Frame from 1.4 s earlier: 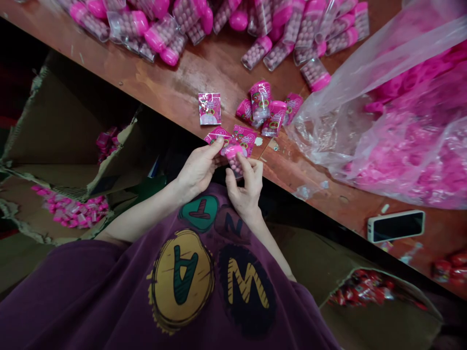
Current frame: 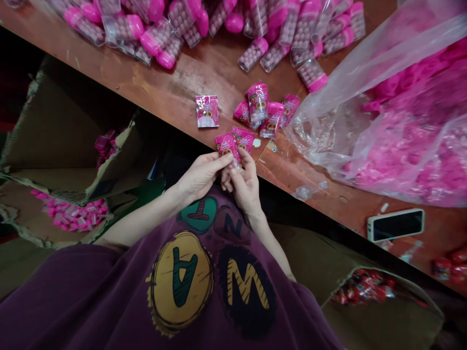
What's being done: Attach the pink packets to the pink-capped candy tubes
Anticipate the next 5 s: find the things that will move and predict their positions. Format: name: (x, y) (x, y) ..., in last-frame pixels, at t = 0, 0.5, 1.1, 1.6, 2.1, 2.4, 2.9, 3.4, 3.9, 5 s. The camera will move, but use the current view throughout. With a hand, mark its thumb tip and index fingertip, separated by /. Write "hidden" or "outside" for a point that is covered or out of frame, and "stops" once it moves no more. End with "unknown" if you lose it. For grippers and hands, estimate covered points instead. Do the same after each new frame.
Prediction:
pink-capped candy tube: (231, 159) (253, 151) (285, 76) stops
pink printed packet: (227, 147) (253, 146) (285, 76) stops
pink-capped candy tube: (252, 54) (252, 54) (252, 54) (252, 54) (252, 54) (252, 54) (248, 69) (244, 85) (238, 105) (255, 151)
pink printed packet: (244, 138) (244, 138) (244, 142) (240, 147) (238, 137) (212, 128) (207, 132) (206, 136) (193, 125) (231, 147)
left hand: (240, 155)/(234, 169) (248, 156)/(246, 163) (238, 161)/(246, 154) (231, 162)/(239, 151) (243, 141)/(237, 156) (221, 130)/(213, 143) (214, 133)/(209, 144) (212, 136)/(210, 149) (200, 123)/(204, 134) (236, 151)/(231, 156)
right hand: (232, 166)/(236, 147) (252, 160)/(257, 143) (256, 146)/(255, 130) (241, 165)/(237, 159) (242, 157)/(237, 150) (241, 132)/(233, 124) (242, 49)/(246, 53) (249, 47)/(252, 42) (246, 108)/(252, 77) (240, 157)/(242, 145)

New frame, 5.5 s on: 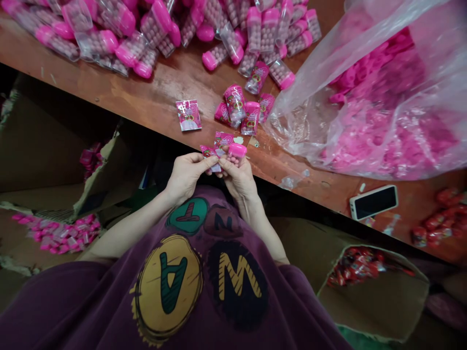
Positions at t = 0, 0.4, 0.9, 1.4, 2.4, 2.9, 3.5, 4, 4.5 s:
pink-capped candy tube: (236, 156) (238, 163) (231, 170) (234, 168) (215, 178) (217, 173) (212, 170) (212, 174) (208, 166)
pink printed packet: (212, 158) (213, 163) (210, 167) (211, 168) (199, 159) (199, 156) (199, 147) (201, 153) (190, 149)
left hand: (222, 156)/(212, 165) (217, 160)/(215, 166) (212, 168)/(207, 175) (213, 169)/(208, 178) (201, 153)/(200, 164) (200, 151)/(201, 162) (205, 151)/(206, 166) (214, 162)/(211, 175) (204, 153)/(211, 156)
right hand: (219, 158)/(224, 149) (220, 167)/(224, 154) (224, 174)/(220, 161) (216, 171)/(226, 158) (215, 178)/(215, 173) (216, 171)/(217, 168) (208, 169)/(214, 154) (213, 172)/(215, 155) (210, 173)/(216, 155)

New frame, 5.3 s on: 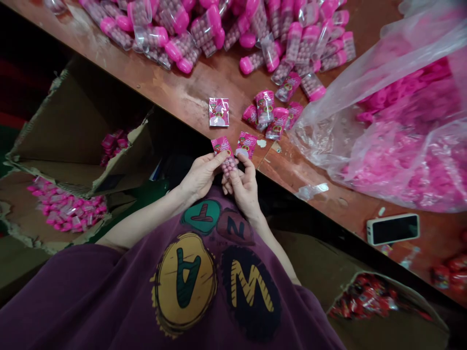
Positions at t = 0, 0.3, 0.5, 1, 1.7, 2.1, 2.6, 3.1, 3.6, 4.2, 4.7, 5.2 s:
pink-capped candy tube: (229, 162) (229, 161) (228, 160) (231, 161) (280, 123) (264, 135) stops
pink printed packet: (222, 148) (222, 146) (222, 145) (228, 153) (280, 123) (264, 135) stops
pink-capped candy tube: (312, 87) (312, 87) (312, 87) (312, 87) (312, 87) (312, 86) (312, 85) (312, 84) (285, 171) (287, 170) (276, 148) (260, 161)
pink printed packet: (247, 144) (247, 144) (247, 144) (247, 144) (247, 144) (247, 144) (247, 144) (247, 144) (247, 144) (247, 144) (247, 154) (241, 152)
left hand: (230, 149)/(230, 160) (231, 150)/(232, 159) (232, 148)/(231, 156) (234, 154)/(228, 171) (222, 133)/(227, 136) (242, 148)/(248, 150) (230, 142)/(235, 143) (224, 130)/(231, 115) (226, 133)/(225, 126) (224, 135)/(231, 124) (241, 166)/(245, 147) (246, 162)/(232, 167)
right hand: (230, 171)/(236, 156) (230, 167)/(236, 153) (230, 165)/(237, 152) (233, 164)/(236, 152) (283, 133)/(295, 115) (289, 69)/(287, 73) (297, 69)/(294, 70) (304, 88)/(303, 80) (276, 176)/(281, 167) (277, 169)/(287, 161) (257, 150)/(271, 145) (242, 162)/(258, 152)

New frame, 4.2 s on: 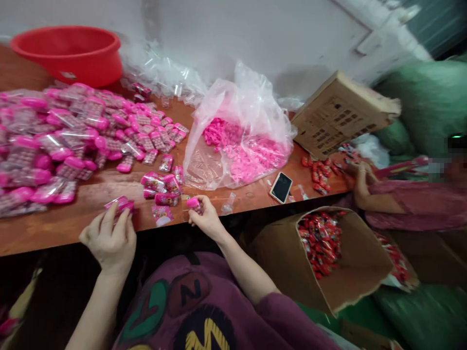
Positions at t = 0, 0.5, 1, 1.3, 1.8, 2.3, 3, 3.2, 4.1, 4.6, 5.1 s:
pink-capped candy tube: (195, 205) (170, 203) (171, 216) (171, 215) (171, 218) (173, 205) (174, 202) (173, 206) (160, 219) (165, 217) (164, 222)
pink printed packet: (162, 214) (156, 220) (153, 221) (155, 221) (157, 223) (157, 216) (160, 214) (154, 216) (144, 216) (150, 216) (147, 212)
left hand: (133, 218)/(132, 207) (157, 232)/(150, 218) (160, 226)/(153, 237) (163, 222)/(157, 228) (161, 227)/(158, 228) (151, 216)/(157, 223) (149, 213)/(158, 222) (140, 212)/(149, 222) (144, 216)/(152, 225) (154, 216)/(160, 227) (146, 210)/(156, 223)
right hand: (188, 210)/(191, 200) (156, 215)/(167, 203) (155, 229)/(165, 211) (154, 226)/(166, 212) (154, 233)/(167, 214) (158, 213)/(166, 202) (159, 211)/(167, 200) (161, 207)/(167, 202) (159, 218)/(158, 208) (164, 212)/(163, 209) (158, 216)/(155, 214)

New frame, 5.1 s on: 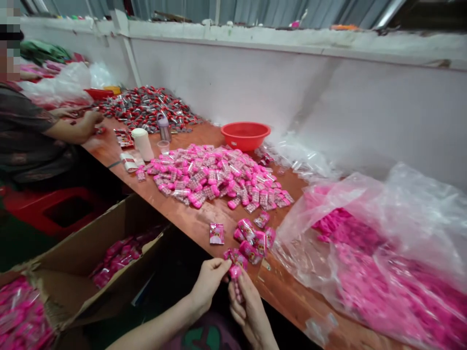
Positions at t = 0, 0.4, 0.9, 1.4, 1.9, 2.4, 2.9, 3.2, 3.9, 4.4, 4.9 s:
pink-capped candy tube: (236, 279) (232, 274) (229, 276) (228, 276) (225, 273) (228, 273) (271, 229) stops
pink printed packet: (231, 259) (225, 257) (222, 253) (221, 254) (222, 261) (227, 268) (271, 229) stops
pink printed packet: (217, 233) (217, 233) (217, 233) (217, 233) (217, 233) (217, 233) (217, 233) (212, 230) (215, 241) (201, 231) (216, 239)
left hand: (234, 257)/(231, 275) (235, 272)/(233, 276) (231, 271)/(228, 281) (231, 272)/(229, 275) (230, 270)/(225, 285) (232, 274)/(225, 291) (205, 246)/(207, 248) (205, 247)/(206, 249) (219, 244)/(217, 248) (201, 229)/(201, 239) (220, 244)/(220, 245)
right hand: (237, 270)/(231, 264) (229, 277)/(232, 261) (226, 285)/(231, 263) (226, 286)/(230, 264) (224, 288)/(228, 264) (223, 281)/(224, 262) (218, 248)/(219, 231) (212, 245)/(211, 237) (218, 247)/(221, 249) (217, 232)/(223, 228) (218, 243)/(216, 251)

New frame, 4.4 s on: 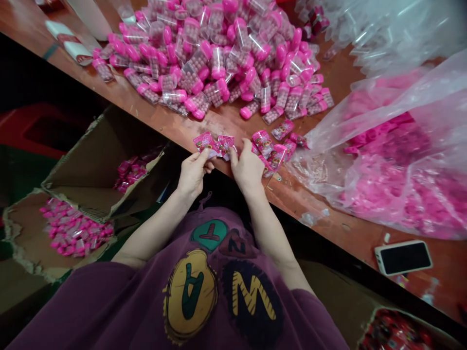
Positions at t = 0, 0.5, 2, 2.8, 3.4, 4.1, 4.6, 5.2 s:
pink printed packet: (212, 146) (233, 155) (213, 143) (222, 163) (223, 166) (220, 164) (224, 168) (233, 175)
pink-capped candy tube: hidden hidden (246, 153) (236, 177) stops
left hand: (213, 144)/(213, 155) (237, 160)/(236, 161) (211, 140)/(207, 152) (223, 156)/(220, 166) (229, 166)/(225, 170) (232, 169)/(225, 176) (234, 174)/(233, 179) (241, 178)/(236, 190)
right hand: (231, 147)/(238, 143) (234, 159)/(232, 167) (249, 137)/(234, 143) (229, 175)/(236, 170) (226, 181)/(232, 166) (231, 186)/(236, 168) stops

